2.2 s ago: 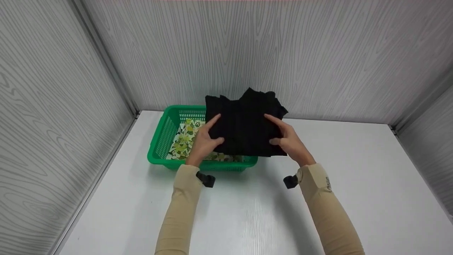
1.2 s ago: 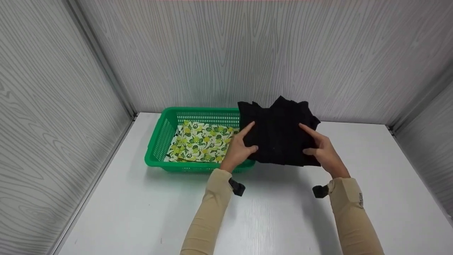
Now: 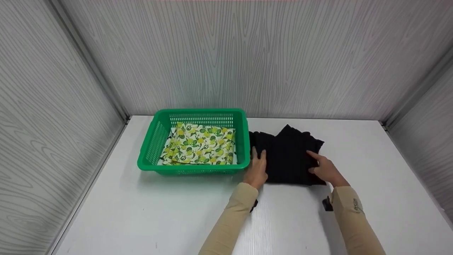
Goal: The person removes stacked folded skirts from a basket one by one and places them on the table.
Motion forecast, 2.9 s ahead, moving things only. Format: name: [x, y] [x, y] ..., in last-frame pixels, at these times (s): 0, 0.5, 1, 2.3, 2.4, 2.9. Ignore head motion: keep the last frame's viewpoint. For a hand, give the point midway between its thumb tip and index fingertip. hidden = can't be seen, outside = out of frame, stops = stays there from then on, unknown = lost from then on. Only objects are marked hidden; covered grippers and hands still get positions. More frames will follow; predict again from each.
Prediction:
folded black skirt: [285, 157] [285, 155] [281, 140] stops
left hand: [262, 157] [270, 180] [268, 161] [242, 143] [237, 141] [215, 139]
right hand: [305, 157] [295, 179] [291, 161] [269, 131] [265, 130] [246, 127]

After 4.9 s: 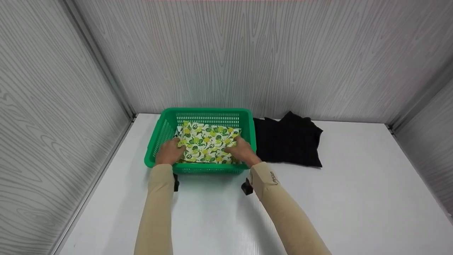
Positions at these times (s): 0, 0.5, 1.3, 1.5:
left hand: [179, 140] [178, 139] [186, 144] [187, 144]

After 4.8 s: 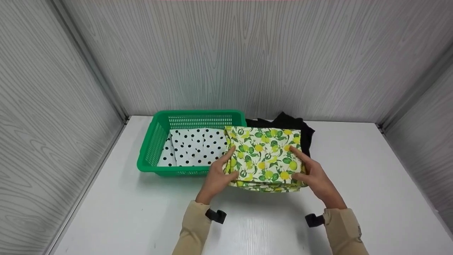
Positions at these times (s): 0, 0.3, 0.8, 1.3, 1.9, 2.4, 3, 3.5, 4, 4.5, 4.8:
folded lemon-print skirt: [265, 158] [272, 163] [282, 174] [283, 185] stops
left hand: [233, 155] [244, 161] [257, 174] [256, 186] [252, 187] [253, 187] [232, 165] [213, 152] [199, 147] [186, 146] [182, 144]
right hand: [287, 157] [295, 161] [302, 171] [305, 181] [306, 185] [307, 181] [291, 152] [265, 141] [240, 139] [221, 140] [213, 143]

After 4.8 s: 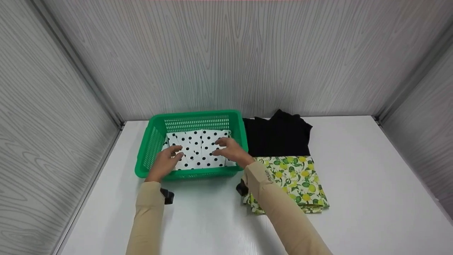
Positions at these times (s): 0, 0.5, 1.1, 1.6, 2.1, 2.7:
folded white polka-dot skirt: [198, 149] [198, 149] [198, 149] [198, 151] [198, 150] [198, 138]
left hand: [179, 147] [173, 145] [174, 147] [172, 148] [176, 152] [171, 135]

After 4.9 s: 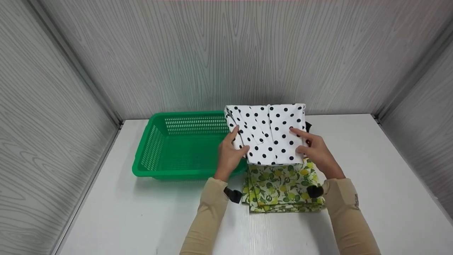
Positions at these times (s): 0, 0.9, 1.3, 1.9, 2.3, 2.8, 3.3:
folded white polka-dot skirt: [268, 135] [303, 147] [316, 152] [336, 162] [345, 166] [357, 172] [359, 173]
left hand: [240, 132] [274, 143] [287, 149] [307, 161] [318, 167] [330, 180] [324, 182]
right hand: [291, 137] [325, 149] [338, 153] [358, 163] [368, 167] [386, 172] [346, 190]

